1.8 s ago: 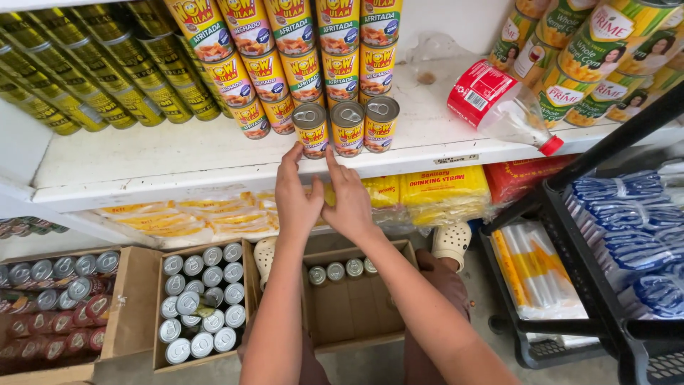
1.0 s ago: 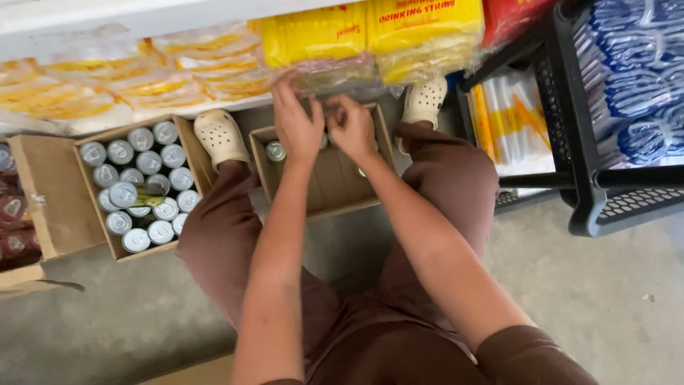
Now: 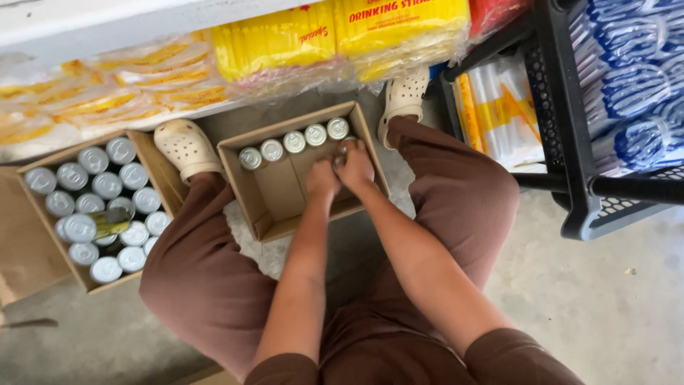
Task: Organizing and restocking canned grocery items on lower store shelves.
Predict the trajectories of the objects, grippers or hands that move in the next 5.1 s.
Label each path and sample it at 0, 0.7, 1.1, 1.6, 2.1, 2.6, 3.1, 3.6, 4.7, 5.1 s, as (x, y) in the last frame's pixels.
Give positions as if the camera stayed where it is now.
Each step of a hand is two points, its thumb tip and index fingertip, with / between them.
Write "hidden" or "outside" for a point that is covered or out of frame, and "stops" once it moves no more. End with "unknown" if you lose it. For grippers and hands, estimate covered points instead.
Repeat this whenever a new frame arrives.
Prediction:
yellow Wow Ulam afritada can: (341, 160) (273, 94) (246, 51) (169, 27) outside outside outside outside outside outside
left hand: (340, 168)/(335, 155) (268, 78)/(261, 81) (230, 56)/(229, 47) (210, 74)/(183, 43) (150, 30)/outside (149, 25)/outside (153, 38)/(101, 8) (152, 39)/outside (146, 54)/outside (143, 50)/outside
right hand: (343, 158)/(343, 143) (298, 88)/(283, 60) (282, 84)/(269, 41) (222, 71)/(212, 29) (188, 94)/(140, 14) (194, 98)/(149, 15) (196, 101)/(149, 9) (191, 103)/(143, 7) (190, 128)/(121, 23) (193, 127)/(120, 28)

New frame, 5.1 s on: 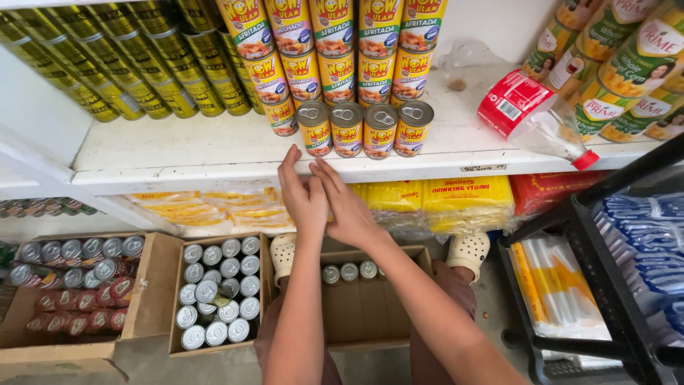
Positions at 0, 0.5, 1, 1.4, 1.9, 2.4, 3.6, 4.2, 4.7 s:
yellow Wow Ulam mechado can: (349, 272) (349, 272) (349, 272) (349, 272) (349, 272) hidden (353, 259) (362, 208) (324, 181)
left hand: (312, 174)/(296, 146) (334, 170)/(309, 148) (348, 172)/(327, 143) (341, 173)/(307, 142) (348, 181)/(311, 153) (383, 231)/(384, 199) (360, 271)/(343, 255) (347, 199)/(355, 178) (306, 178)/(321, 166)
right hand: (322, 220)/(311, 163) (391, 164)/(411, 142) (386, 160)/(419, 133) (384, 164)/(400, 139) (385, 165)/(397, 136) (392, 207)/(390, 196) (385, 284)/(385, 268) (367, 222)/(364, 200) (328, 208)/(344, 167)

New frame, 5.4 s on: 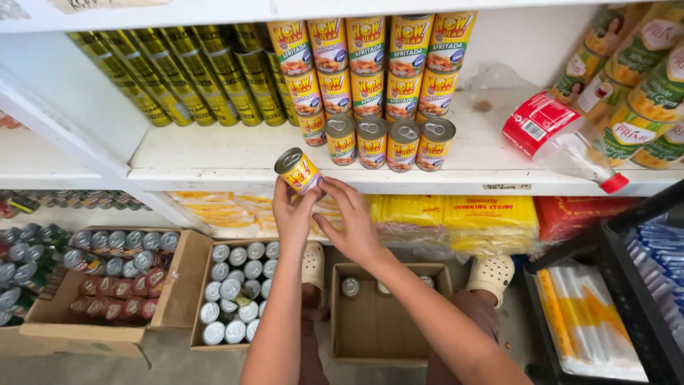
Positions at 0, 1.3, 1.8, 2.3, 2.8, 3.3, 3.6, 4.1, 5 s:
yellow Wow Ulam mechado can: (299, 172) (313, 154) (312, 154) (311, 153) (304, 141) stops
left hand: (315, 192)/(298, 173) (313, 188)/(296, 166) (316, 187)/(296, 164) (315, 187)/(295, 163) (315, 192)/(290, 171) (371, 302)/(368, 263) (383, 338)/(369, 305) (378, 304)/(368, 274) (390, 273)/(374, 265)
right hand: (318, 219)/(324, 185) (318, 227)/(322, 173) (320, 225)/(322, 175) (320, 225)/(321, 174) (321, 229)/(315, 192) (376, 304)/(373, 290) (392, 336)/(394, 321) (395, 319)/(399, 302) (391, 286)/(399, 261)

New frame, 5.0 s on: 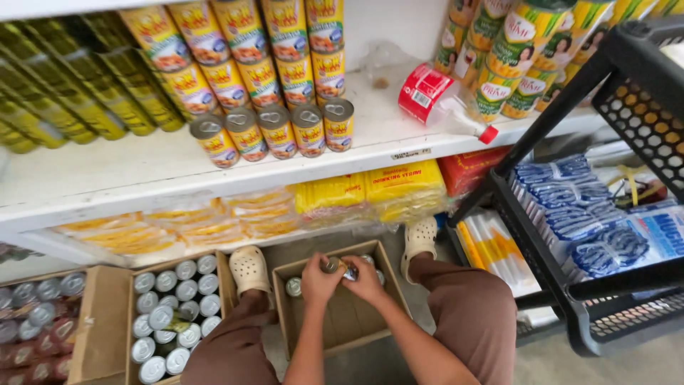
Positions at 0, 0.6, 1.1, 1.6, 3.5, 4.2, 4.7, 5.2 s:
yellow Wow Ulam afritada can: (340, 268) (342, 92) (340, 66) (349, 67) (325, 60) stops
left hand: (340, 266)/(323, 262) (340, 160)/(308, 126) (349, 154)/(313, 111) (355, 157)/(325, 115) unknown
right hand: (344, 279)/(348, 252) (334, 143)/(355, 93) (327, 118)/(360, 72) (333, 115)/(363, 73) (563, 169)/(594, 144) unknown

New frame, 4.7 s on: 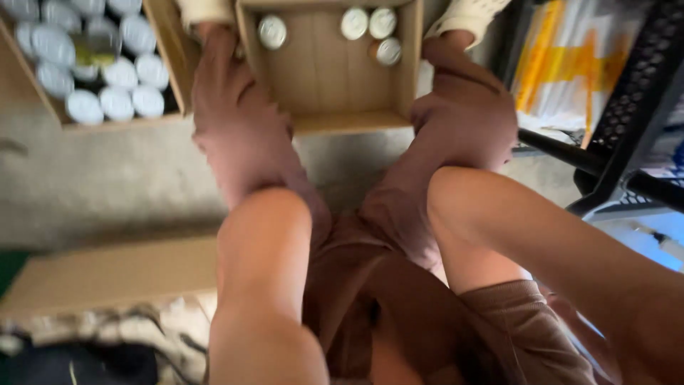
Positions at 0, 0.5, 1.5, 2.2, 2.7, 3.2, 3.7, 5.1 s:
yellow Wow Ulam afritada can: (271, 31) (271, 31) (296, 100) outside outside hidden outside outside

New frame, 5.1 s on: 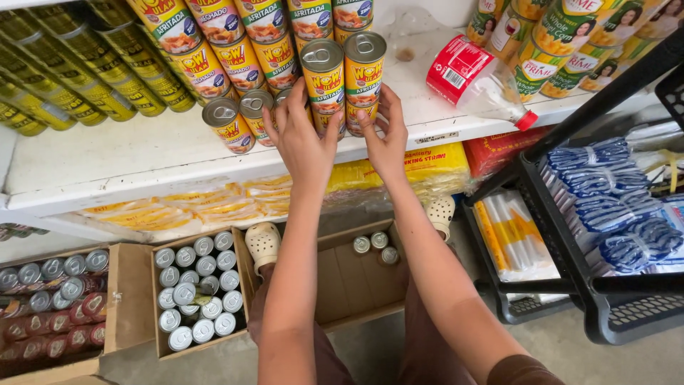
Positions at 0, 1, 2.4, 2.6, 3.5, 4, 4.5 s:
yellow Wow Ulam afritada can: (324, 73) hidden hidden hidden (302, 69) stops
yellow Wow Ulam afritada can: (361, 245) hidden (346, 235) (338, 220) (275, 116) (263, 74) (266, 76)
left hand: (341, 113)/(302, 82) (351, 233)/(357, 218) (346, 228)/(342, 216) (332, 212)/(335, 198) (301, 147)/(271, 123) (287, 110)/(250, 79) (291, 111)/(249, 81)
right hand: (359, 112)/(381, 84) (354, 188)/(355, 188) (357, 238)/(348, 224) (349, 227)/(334, 214) (291, 146)/(302, 104) (284, 155)/(287, 110) (289, 156)/(292, 115)

